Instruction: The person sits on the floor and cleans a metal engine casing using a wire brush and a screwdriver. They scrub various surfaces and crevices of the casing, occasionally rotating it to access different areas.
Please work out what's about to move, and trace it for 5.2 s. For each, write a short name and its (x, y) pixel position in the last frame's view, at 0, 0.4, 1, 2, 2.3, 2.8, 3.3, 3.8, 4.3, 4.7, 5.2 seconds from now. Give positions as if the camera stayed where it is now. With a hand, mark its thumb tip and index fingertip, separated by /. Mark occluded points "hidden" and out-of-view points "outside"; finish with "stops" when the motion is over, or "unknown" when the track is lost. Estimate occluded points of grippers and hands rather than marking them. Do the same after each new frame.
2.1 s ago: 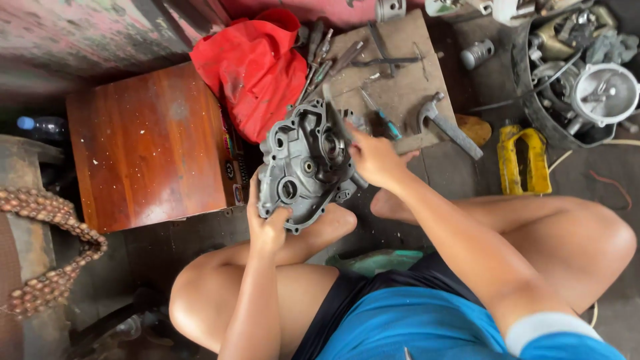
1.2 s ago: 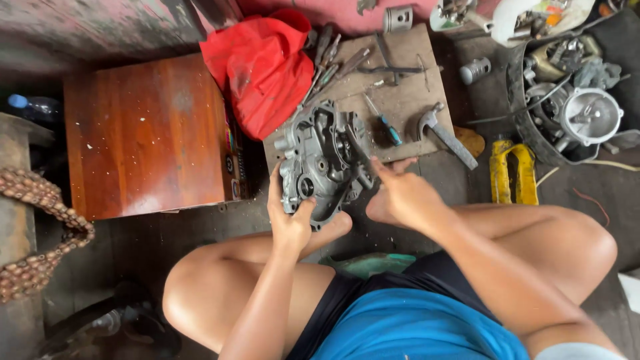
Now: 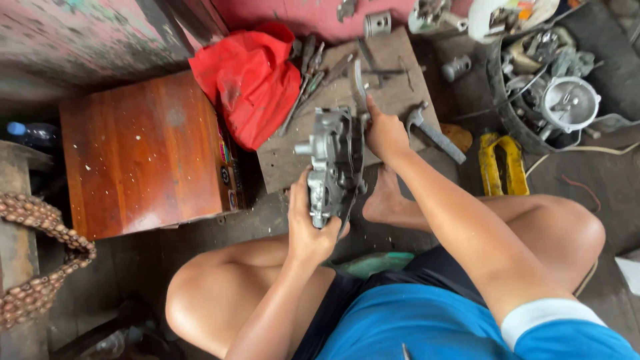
gray metal engine casing: (334, 166) (333, 161) (297, 162) (308, 164) (328, 153) (307, 168) (320, 159) (301, 167) (291, 164) stops
red-handled wire brush: (363, 102) (374, 141) (334, 145) (371, 151) (386, 146) (384, 167) (389, 179) (398, 137) (362, 131) (362, 148) (362, 148)
teal and black screwdriver: (374, 124) (374, 124) (374, 124) (374, 124) (374, 124) (374, 124) (374, 124) (374, 124) (374, 124) (373, 108) (363, 120)
left hand: (332, 219)/(310, 166) (328, 215)/(310, 164) (266, 201)/(239, 168) (292, 201)/(264, 161) (328, 185)/(299, 140) (286, 211)/(263, 169) (308, 206)/(292, 158) (279, 207)/(257, 172) (266, 200)/(246, 171) (266, 206)/(247, 178) (272, 205)/(253, 174)
right hand: (369, 126)/(369, 101) (384, 171)/(378, 141) (337, 163)/(337, 141) (383, 179)/(374, 155) (399, 173)/(393, 150) (395, 190)/(390, 168) (411, 199)/(398, 181) (410, 156)/(403, 137) (370, 138)/(365, 131) (378, 133)/(374, 117) (376, 154)/(371, 140)

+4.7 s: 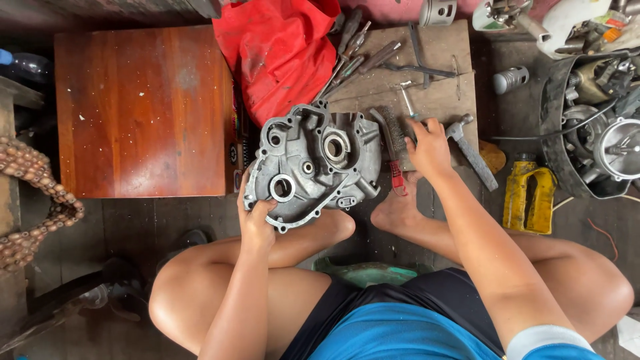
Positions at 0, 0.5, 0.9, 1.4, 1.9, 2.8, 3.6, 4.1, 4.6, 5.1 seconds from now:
gray metal engine casing: (310, 166) (314, 171) (319, 171) (323, 181) (303, 176) (308, 173) (309, 165) (316, 171) (320, 178) (326, 184)
red-handled wire brush: (392, 153) (392, 153) (392, 153) (384, 153) (380, 188) (368, 146) (382, 148) (382, 165) (377, 128) (379, 124)
teal and black screwdriver: (412, 112) (399, 130) stops
left hand: (274, 207)/(258, 171) (283, 210)/(266, 170) (283, 209)/(265, 164) (298, 221)/(275, 170) (270, 206)/(247, 170) (272, 199)/(251, 182) (279, 190)/(258, 170) (288, 217)/(267, 177) (306, 230)/(275, 185) (317, 235)/(282, 192)
right hand: (408, 139)/(409, 121) (402, 163)/(401, 147) (400, 172)/(399, 154) (377, 189)/(391, 153) (389, 218)/(389, 188) (366, 169)/(367, 143) (387, 174)/(385, 153) (382, 197)/(385, 181) (369, 150)/(377, 123) (375, 147)/(379, 123)

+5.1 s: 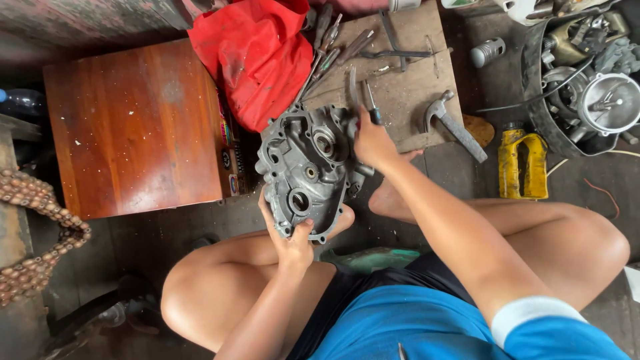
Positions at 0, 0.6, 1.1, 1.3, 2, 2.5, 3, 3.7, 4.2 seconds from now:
gray metal engine casing: (311, 172) (301, 170) (294, 168) (296, 165) (286, 160) (308, 162) (333, 172) (317, 167) (324, 166)
red-handled wire brush: (357, 110) (343, 121) (356, 131) (366, 143) (366, 144) (384, 128) (422, 136) (400, 169) (394, 183)
left hand: (309, 221)/(271, 184) (289, 213)/(258, 178) (274, 206)/(250, 179) (276, 205)/(247, 177) (249, 196)/(241, 182) (302, 215)/(265, 183) (334, 238)/(314, 185) (306, 224)/(280, 179) (314, 224)/(297, 173)
right hand: (357, 133)/(359, 109) (349, 143)/(348, 117) (364, 155)/(357, 127) (373, 167)/(370, 144) (374, 168)/(370, 141) (384, 161)/(387, 126) (419, 169)/(435, 139) (411, 198)/(409, 178) (413, 201)/(402, 184)

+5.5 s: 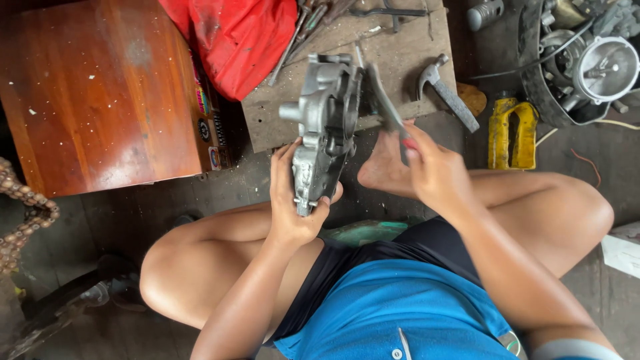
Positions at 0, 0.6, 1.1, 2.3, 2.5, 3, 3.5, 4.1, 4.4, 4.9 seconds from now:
gray metal engine casing: (326, 131) (312, 130) (301, 133) (297, 131) (293, 132) (295, 135) (294, 133) (304, 142) (304, 137) (326, 139)
red-handled wire brush: (397, 123) (370, 113) (346, 98) (341, 100) (334, 95) (338, 90) (411, 121) (358, 151) (380, 182) (370, 210)
left hand: (324, 198)/(299, 142) (314, 194)/(285, 144) (312, 194)/(278, 147) (319, 184)/(276, 141) (311, 180)/(271, 140) (312, 192)/(277, 147) (294, 189)/(266, 144) (325, 196)/(287, 155) (320, 197)/(285, 151) (330, 204)/(303, 149)
right hand: (412, 153)/(403, 129) (377, 143)/(378, 117) (348, 122)/(359, 116) (347, 115)/(359, 112) (339, 106)/(352, 102) (341, 102)/(352, 100) (412, 132)/(408, 127) (366, 169)/(366, 159) (404, 195)/(393, 182) (393, 217)/(369, 206)

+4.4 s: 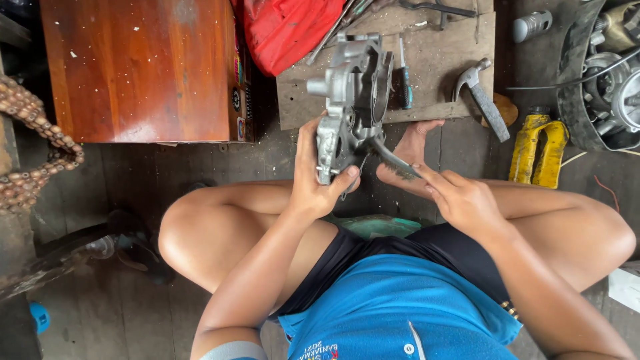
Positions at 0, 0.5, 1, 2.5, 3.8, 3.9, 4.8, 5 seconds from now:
gray metal engine casing: (350, 107) (374, 110) (336, 110) (341, 113) (381, 115) (377, 113) (360, 113) (355, 114)
red-handled wire brush: (408, 170) (398, 193) (369, 135) (371, 143) (407, 161) (406, 180) (380, 148) (384, 128)
left hand: (357, 169)/(327, 119) (368, 176)/(348, 119) (320, 156)/(304, 120) (353, 166)/(320, 130) (391, 183)/(365, 126) (386, 179)/(361, 123) (373, 176)/(336, 136) (378, 176)/(339, 134)
right hand: (431, 186)/(421, 172) (421, 204)/(398, 190) (379, 155)/(378, 133) (378, 161)/(375, 133) (409, 175)/(399, 175) (403, 201)/(401, 202) (373, 170)/(379, 143) (372, 144)/(380, 118)

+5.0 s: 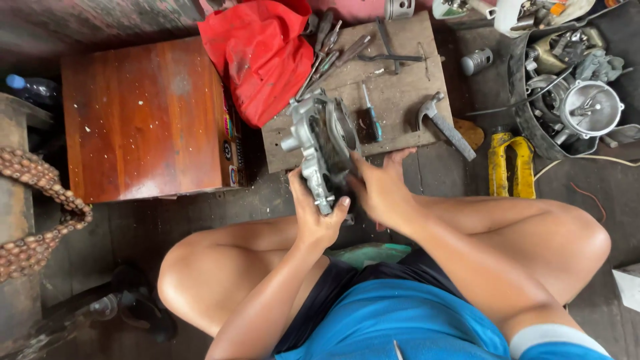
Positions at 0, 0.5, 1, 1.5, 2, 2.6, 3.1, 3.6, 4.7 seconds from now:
gray metal engine casing: (320, 150) (316, 154) (323, 152) (326, 148) (315, 150) (306, 148) (326, 140) (332, 139) (327, 141)
red-handled wire brush: (350, 160) (327, 176) (354, 170) (395, 177) (389, 174) (390, 179) (386, 174) (387, 180) (394, 171)
left hand: (347, 201)/(310, 168) (329, 194)/(293, 173) (322, 194)/(293, 164) (307, 195)/(290, 154) (306, 191)/(287, 158) (288, 193)/(269, 161) (305, 193)/(298, 149) (314, 192)/(308, 148) (314, 194)/(302, 151)
right hand: (342, 175)/(346, 152) (339, 201)/(331, 175) (365, 197)/(363, 170) (397, 200)/(394, 175) (391, 197)/(392, 168) (394, 197)/(389, 172) (392, 192)/(389, 174) (392, 197)/(387, 179) (402, 176)/(394, 165)

